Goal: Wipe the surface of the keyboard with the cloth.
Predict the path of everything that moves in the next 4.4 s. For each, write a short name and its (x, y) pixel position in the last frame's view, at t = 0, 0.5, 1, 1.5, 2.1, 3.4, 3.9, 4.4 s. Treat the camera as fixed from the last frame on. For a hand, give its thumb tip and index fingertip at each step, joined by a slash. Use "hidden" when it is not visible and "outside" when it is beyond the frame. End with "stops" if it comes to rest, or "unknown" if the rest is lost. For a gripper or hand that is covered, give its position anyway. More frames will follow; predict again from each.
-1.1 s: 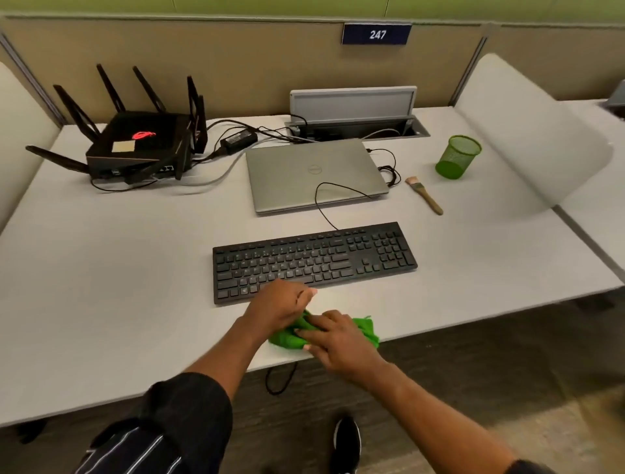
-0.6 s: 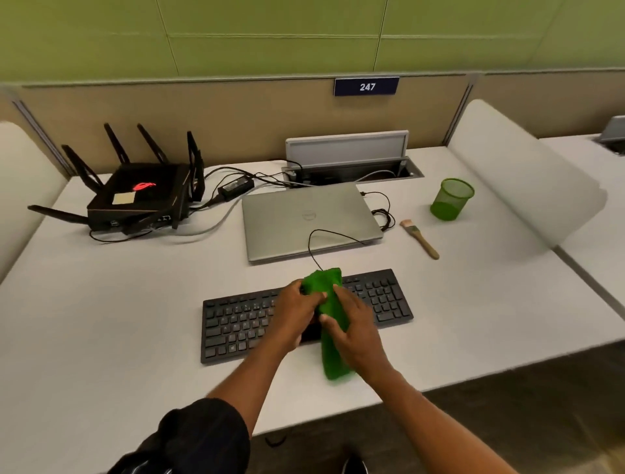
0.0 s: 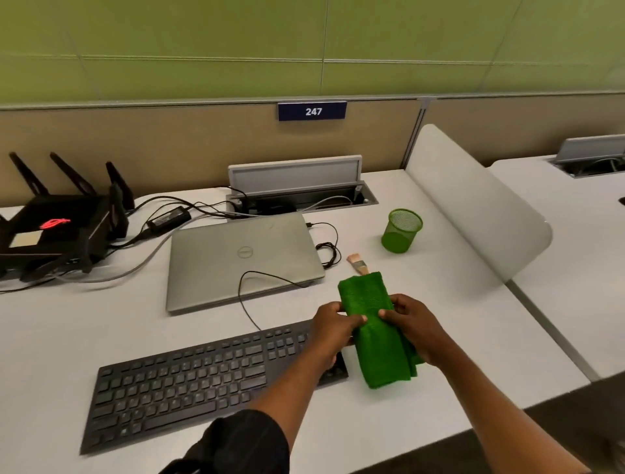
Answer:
green cloth: (377, 329) (420, 337) (419, 341) (412, 342) stops
wooden-handled paintbrush: (363, 273) (363, 273) (363, 273) (363, 273) (363, 273) (403, 192) (403, 214) (399, 216)
left hand: (363, 318)/(357, 311) (407, 315)/(404, 319) (406, 315)/(397, 326) (364, 295)/(363, 308) (338, 265)/(342, 273) (400, 178)/(401, 182) (402, 198)/(401, 209) (396, 199)/(395, 211)
right hand: (379, 313)/(377, 307) (425, 312)/(423, 308) (420, 314)/(421, 305) (404, 283)/(409, 277) (373, 267)/(373, 273) (409, 181)/(403, 176) (411, 206)/(404, 205) (404, 205)/(398, 206)

